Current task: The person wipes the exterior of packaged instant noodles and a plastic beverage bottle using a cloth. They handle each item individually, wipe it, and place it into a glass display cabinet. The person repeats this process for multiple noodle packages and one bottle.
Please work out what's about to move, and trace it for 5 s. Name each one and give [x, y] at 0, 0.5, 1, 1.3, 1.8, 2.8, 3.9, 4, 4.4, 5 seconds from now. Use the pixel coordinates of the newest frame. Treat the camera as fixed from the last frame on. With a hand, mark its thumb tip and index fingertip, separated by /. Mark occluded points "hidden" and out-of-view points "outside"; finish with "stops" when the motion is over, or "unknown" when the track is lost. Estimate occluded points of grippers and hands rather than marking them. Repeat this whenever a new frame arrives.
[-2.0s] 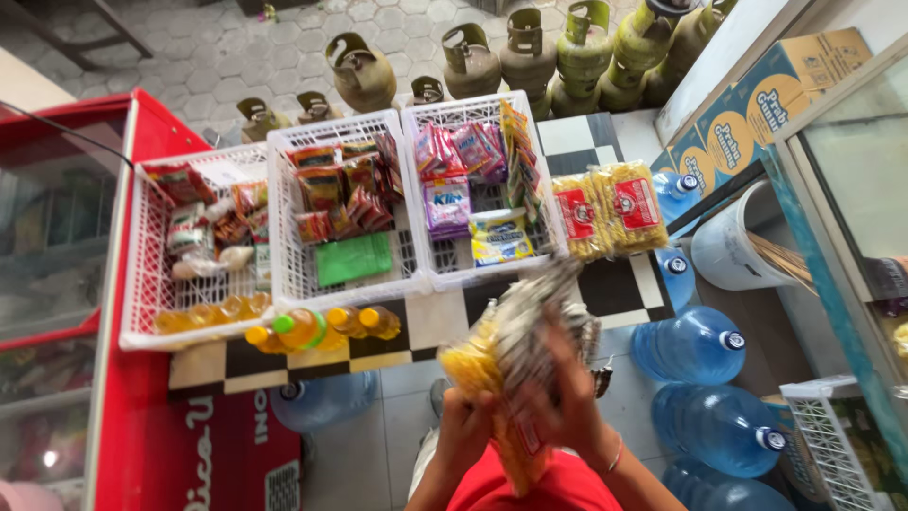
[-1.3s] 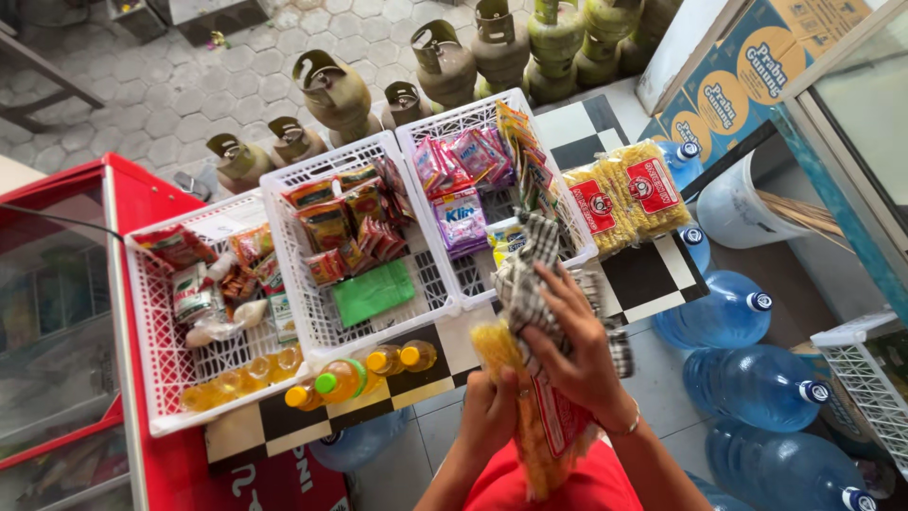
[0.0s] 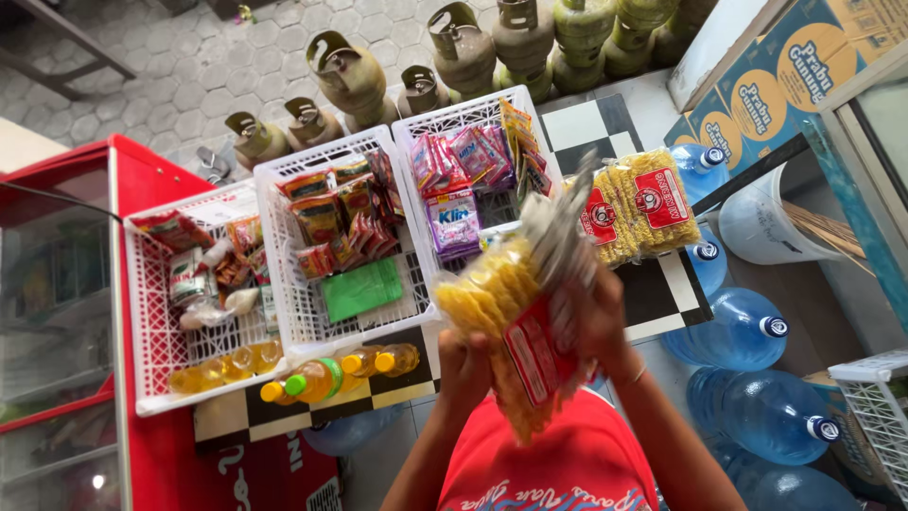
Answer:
yellow noodle pack with red label: [514, 334] [541, 304] [569, 306] [526, 320] [498, 322] [435, 288] [512, 317] [507, 315] [508, 342] [518, 353]
checkered cloth: [565, 248] [492, 380] [499, 357] [575, 323] [517, 215] [481, 350] [594, 268] [596, 263] [519, 247] [521, 262]
left hand: [474, 337]/[493, 335] [464, 291]/[477, 306] [491, 297]/[455, 253] [507, 303]/[471, 237] [490, 298]/[492, 262] [399, 289]/[415, 271] [473, 310]/[482, 284] [472, 314]/[474, 287] [475, 301]/[481, 288] [470, 335]/[489, 306]
right hand: [566, 274]/[564, 250] [568, 293]/[540, 277] [600, 301]/[567, 283] [572, 323]/[531, 306] [522, 283]/[514, 242] [485, 440]/[470, 388] [570, 288]/[566, 266] [595, 262]/[597, 240] [498, 334]/[491, 288] [499, 299]/[490, 251]

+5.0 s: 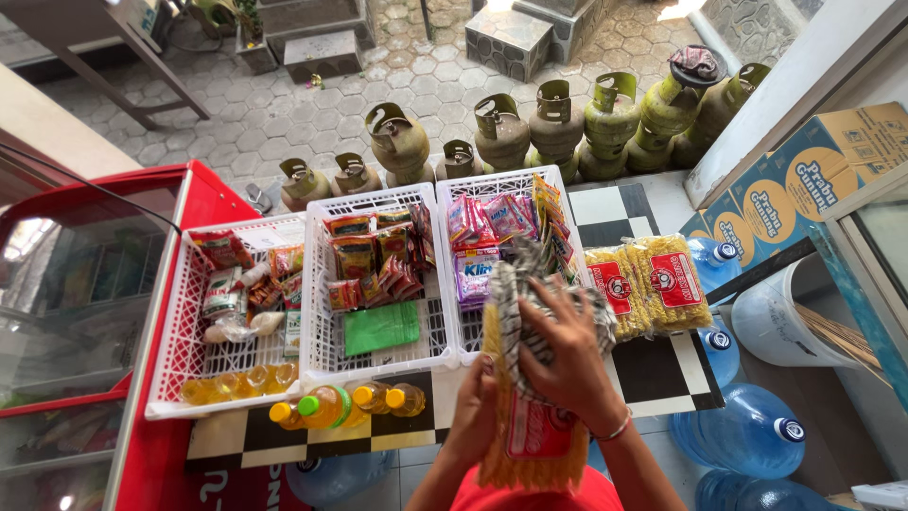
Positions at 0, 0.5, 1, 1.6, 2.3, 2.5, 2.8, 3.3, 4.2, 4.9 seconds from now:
yellow noodle pack with red label: [531, 405] [503, 343] [466, 299] [499, 356] [510, 347] [509, 362] [489, 374] [517, 374] [534, 370] [505, 375]
checkered cloth: [546, 312] [539, 328] [498, 368] [588, 348] [571, 398] [567, 385] [543, 352] [559, 357] [615, 408] [546, 342]
left hand: [487, 379]/[507, 354] [473, 341]/[500, 329] [416, 309]/[435, 289] [428, 339]/[454, 319] [505, 368]/[463, 300] [510, 392]/[488, 319] [486, 378]/[495, 349] [521, 399]/[510, 343] [513, 366]/[492, 328] [497, 336]/[494, 334]
right hand: [521, 345]/[519, 298] [509, 397]/[504, 355] [471, 432]/[447, 410] [561, 335]/[564, 311] [551, 387]/[547, 362] [543, 375]/[548, 348] [534, 386]/[524, 373] [536, 404]/[526, 390] [597, 356]/[569, 347] [526, 405]/[509, 361]

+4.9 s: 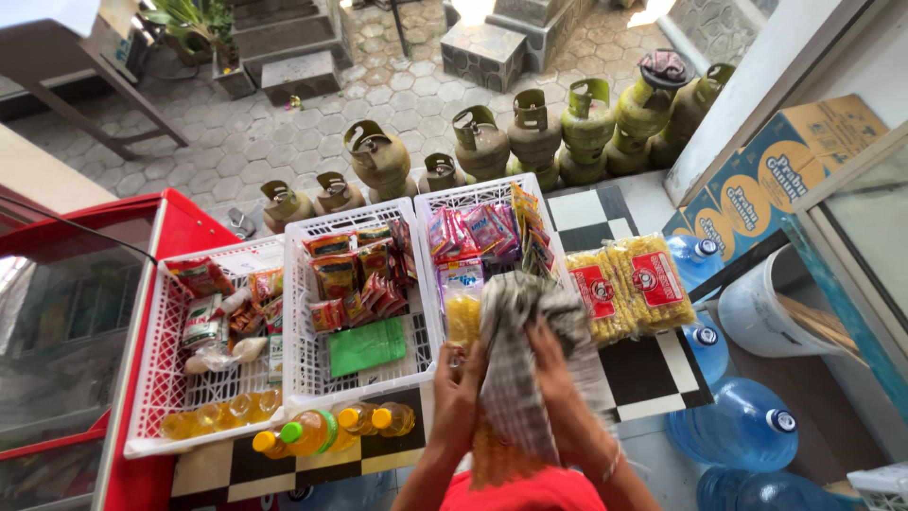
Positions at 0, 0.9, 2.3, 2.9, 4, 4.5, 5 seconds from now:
yellow noodle pack with red label: [490, 390] [450, 365] [474, 347] [495, 365] [508, 381] [486, 381] [473, 379]
checkered cloth: [528, 355] [516, 401] [514, 363] [534, 397] [540, 340] [540, 374] [531, 384]
left hand: [479, 351]/[477, 349] [423, 350]/[433, 349] [461, 370]/[466, 356] [475, 378]/[470, 358] [509, 390]/[504, 346] [474, 380]/[476, 343] [453, 376]/[461, 342]
right hand: [510, 420]/[492, 375] [536, 441]/[519, 414] [498, 389]/[510, 344] [548, 382]/[537, 364] [533, 370]/[525, 347] [533, 402]/[527, 382] [521, 411]/[522, 380]

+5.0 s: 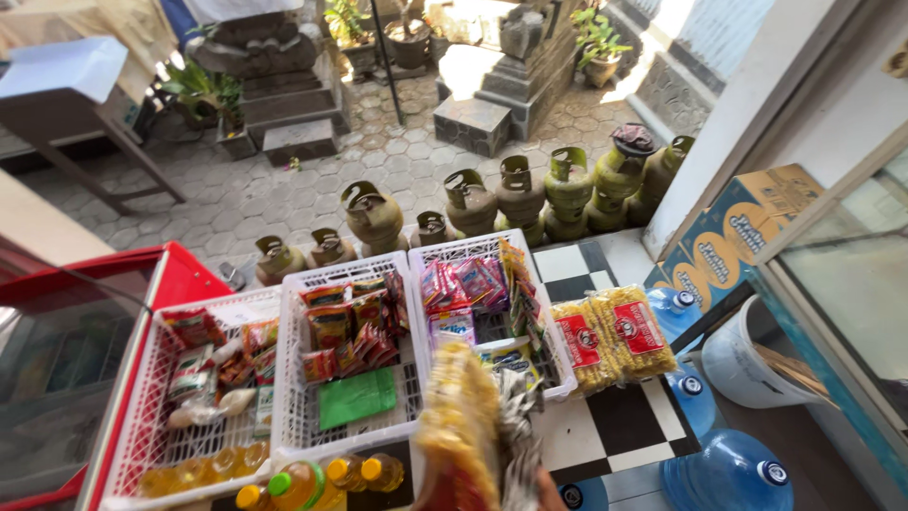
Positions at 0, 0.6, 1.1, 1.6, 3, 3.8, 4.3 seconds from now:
yellow noodle pack with red label: [460, 429] [436, 416] [506, 432] [457, 440] [437, 454] [403, 393] [431, 397]
checkered cloth: [518, 433] [491, 462] [572, 459] [500, 359] [507, 383] [484, 388] [501, 457]
left hand: [440, 426]/[446, 392] [418, 429]/[430, 395] [458, 431]/[459, 395] [429, 435]/[440, 421] [387, 418]/[435, 383] [389, 385]/[388, 372] [416, 418]/[416, 406]
right hand: [509, 462]/[508, 430] outside/[491, 452] [529, 452]/[531, 424] [508, 402]/[503, 387] [506, 424]/[494, 380] [472, 463]/[470, 428] [496, 473]/[505, 438]

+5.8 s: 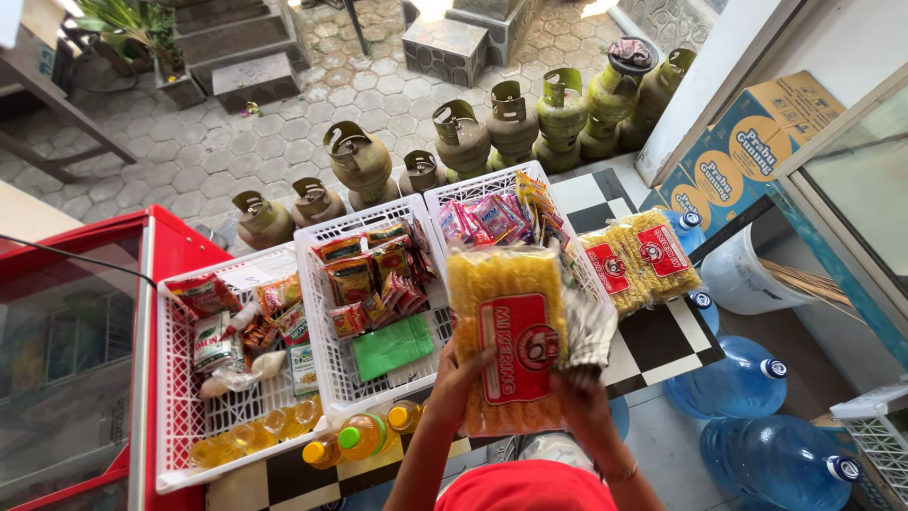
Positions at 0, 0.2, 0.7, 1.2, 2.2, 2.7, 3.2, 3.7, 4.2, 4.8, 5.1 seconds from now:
yellow noodle pack with red label: [508, 343] [505, 353] [481, 323] [502, 394] [480, 419] [480, 423] [640, 451] outside outside outside outside
checkered cloth: [586, 329] [583, 356] [513, 387] [507, 347] [547, 366] [519, 384] stops
left hand: [491, 355]/[492, 329] [488, 367]/[484, 335] [481, 365]/[488, 347] [497, 383]/[506, 360] [446, 432]/[451, 411] [450, 436]/[455, 413] [621, 451]/[624, 420] outside outside outside outside
right hand: [554, 374]/[569, 394] [562, 398]/[560, 395] [536, 459]/[528, 420] [519, 405]/[508, 352] [515, 378]/[544, 354] [554, 401]/[543, 386] outside/[646, 482] outside outside outside outside

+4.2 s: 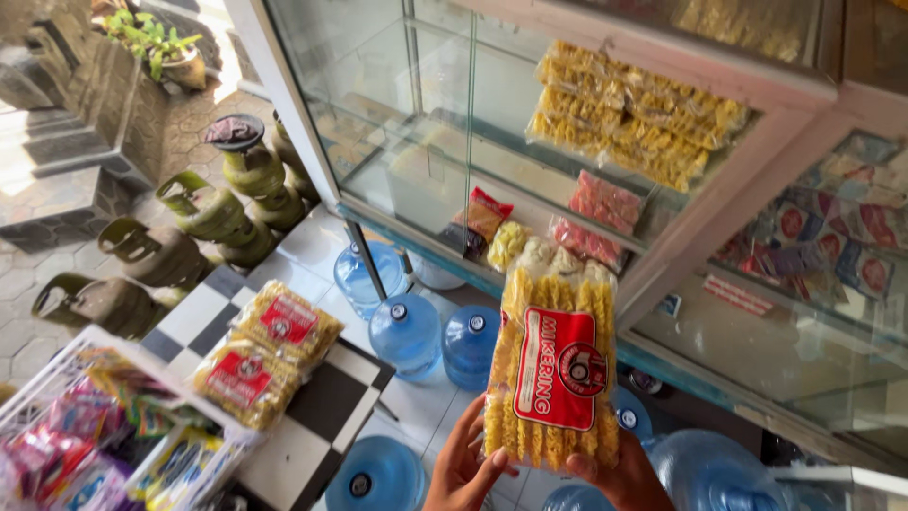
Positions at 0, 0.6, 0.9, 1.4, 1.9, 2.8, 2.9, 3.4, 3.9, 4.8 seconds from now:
yellow noodle pack with red label: [556, 366] [578, 138] [604, 22] outside outside hidden hidden hidden hidden hidden
yellow noodle pack with red label: [288, 322] [288, 322] [288, 322] [288, 322] [288, 322] [288, 322] [288, 322] [288, 322] [288, 322] [238, 359]
left hand: [503, 454]/[487, 397] [513, 188]/[505, 150] [534, 97]/[523, 69] outside [524, 180]/[510, 147] [338, 502]/[327, 487] outside/[303, 497] outside [185, 464]/[185, 454] [169, 486]/[179, 476]
right hand: [575, 465]/[563, 421] [590, 205]/[595, 185] [620, 103]/[619, 93] [622, 122]/[637, 90] [560, 292]/[554, 277] [408, 419]/[395, 420] [385, 433]/[374, 437] [295, 405]/[300, 396] [266, 336]/[299, 316] [270, 362]/[268, 354]

